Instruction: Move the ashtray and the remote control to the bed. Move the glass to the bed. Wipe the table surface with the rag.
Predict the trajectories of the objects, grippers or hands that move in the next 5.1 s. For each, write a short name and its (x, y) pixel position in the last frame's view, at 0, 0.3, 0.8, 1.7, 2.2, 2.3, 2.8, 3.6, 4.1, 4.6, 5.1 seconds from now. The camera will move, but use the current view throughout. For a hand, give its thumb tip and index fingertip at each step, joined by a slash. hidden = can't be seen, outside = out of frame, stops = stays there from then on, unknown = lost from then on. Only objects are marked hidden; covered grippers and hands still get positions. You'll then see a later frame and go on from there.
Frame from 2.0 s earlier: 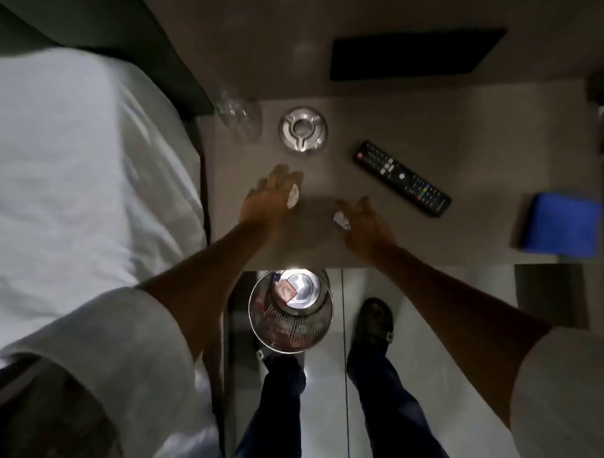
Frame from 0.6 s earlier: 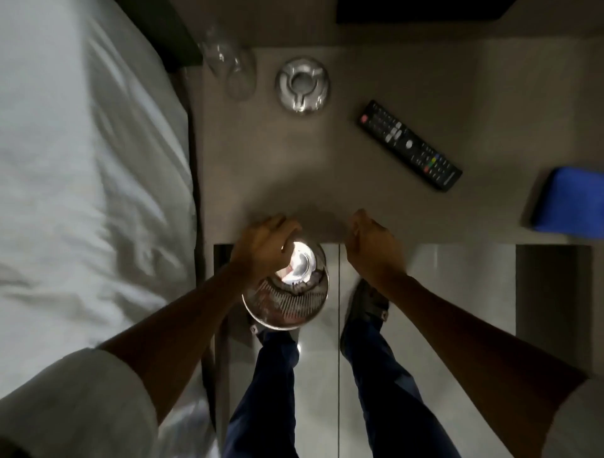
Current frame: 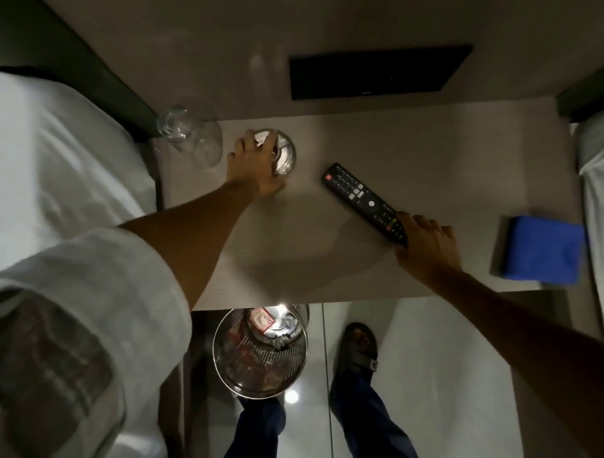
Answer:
round metal ashtray: (276, 152) (271, 212) (64, 275) outside outside outside outside outside hidden hidden hidden
black remote control: (366, 203) (346, 216) (108, 236) outside stops
clear drinking glass: (191, 135) (191, 135) (191, 135) (191, 135) (187, 138) (188, 138) (77, 130) outside stops
blue rag: (543, 249) (543, 249) (543, 249) (543, 249) (543, 249) (543, 249) (543, 249) (543, 249) (543, 249) (459, 256) (513, 251)
left hand: (289, 180)/(273, 132) (282, 244)/(271, 191) (100, 308)/(46, 258) outside (123, 231)/(63, 162) (136, 238)/(83, 172) outside outside (340, 261)/(324, 231) (340, 258)/(324, 227) (335, 254)/(320, 224)
right hand: (399, 247)/(403, 214) (356, 269)/(373, 234) (162, 297)/(173, 263) (19, 288)/(67, 273) (177, 162)/(157, 114) (178, 155)/(159, 117) (22, 177)/(44, 146) (84, 232)/(107, 214) (488, 266)/(511, 243) (447, 267)/(477, 243) (505, 262)/(532, 243)

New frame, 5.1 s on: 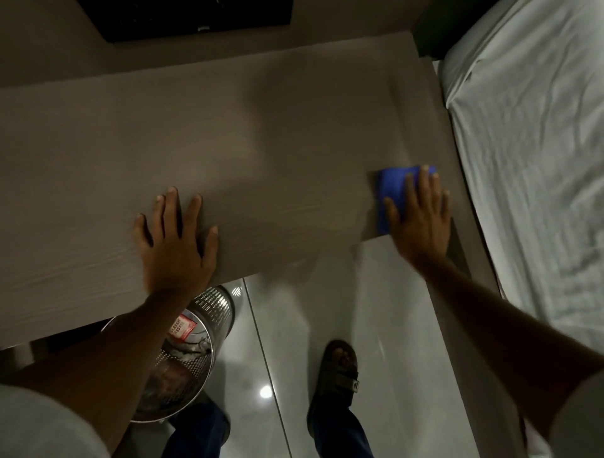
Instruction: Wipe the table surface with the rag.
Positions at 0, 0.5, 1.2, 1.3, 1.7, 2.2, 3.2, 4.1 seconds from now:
blue rag: (403, 192) (261, 190) (312, 137) (262, 151) (402, 79) (220, 89) (106, 188) (209, 250)
left hand: (212, 228)/(189, 197) (209, 230)/(189, 199) (207, 229)/(189, 201) (206, 229)/(189, 201) (206, 229)/(189, 201) (208, 230)/(201, 203) (52, 347)/(20, 318) (52, 343)/(34, 303)
right hand: (390, 201)/(412, 177) (247, 216)/(251, 178) (295, 159)/(304, 122) (262, 175)/(257, 139) (385, 90)/(398, 82) (198, 110)/(203, 79) (63, 228)/(64, 189) (211, 318)/(185, 265)

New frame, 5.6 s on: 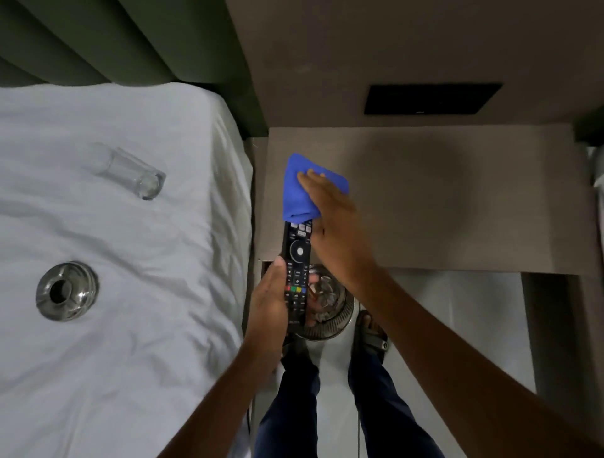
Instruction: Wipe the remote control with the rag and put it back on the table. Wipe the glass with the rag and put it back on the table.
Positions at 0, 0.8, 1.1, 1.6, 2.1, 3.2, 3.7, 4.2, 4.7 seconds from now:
black remote control: (298, 257) (341, 184) (389, 203) (400, 211) (404, 205) stops
clear drinking glass: (129, 172) (129, 172) (129, 172) (129, 172) (129, 172) (199, 224) (288, 208) (311, 218) (306, 185)
blue rag: (307, 190) (361, 243) (430, 250) (451, 240) (380, 232) (238, 213) (314, 231) (344, 204) (363, 208)
left hand: (280, 258)/(311, 271) (339, 193)/(348, 204) (387, 202)/(389, 210) (396, 213)/(396, 219) (261, 187)/(278, 170) (214, 240)/(217, 217) (281, 235)/(272, 185) (310, 244)/(295, 199) (320, 202)/(293, 176)
right hand: (323, 219)/(306, 175) (361, 269)/(358, 240) (440, 276)/(434, 244) (459, 264)/(456, 233) (395, 222)/(400, 209) (250, 251)/(225, 221) (329, 214)/(315, 211) (351, 204)/(342, 179) (375, 208)/(373, 185)

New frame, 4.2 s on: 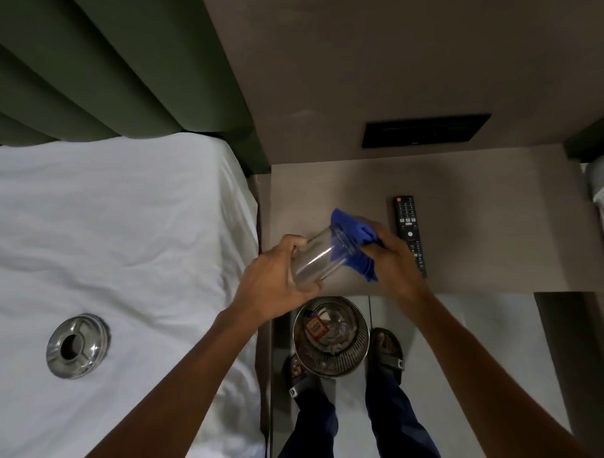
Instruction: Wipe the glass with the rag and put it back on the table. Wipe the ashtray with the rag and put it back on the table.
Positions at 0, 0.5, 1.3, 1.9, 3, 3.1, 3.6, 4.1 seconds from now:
round metal ashtray: (77, 346) (77, 346) (77, 346) (77, 346) (247, 239) (262, 230) (328, 254) (337, 195)
clear drinking glass: (322, 256) (312, 221) (291, 176) stops
blue rag: (355, 242) (373, 243) (371, 242) (249, 263) (240, 259) (247, 268) (349, 218) (392, 245)
left hand: (324, 284)/(305, 240) (328, 237)/(300, 213) (315, 192)/(273, 165) (128, 289)/(103, 277) (227, 273)/(246, 266) (236, 266)/(261, 264) (314, 238)/(332, 242) (330, 201)/(330, 197)
right hand: (361, 242)/(350, 218) (385, 242)/(381, 220) (385, 229)/(372, 223) (246, 261)/(252, 242) (254, 291)/(227, 263) (267, 298)/(238, 274) (349, 246)/(336, 223) (402, 236)/(402, 233)

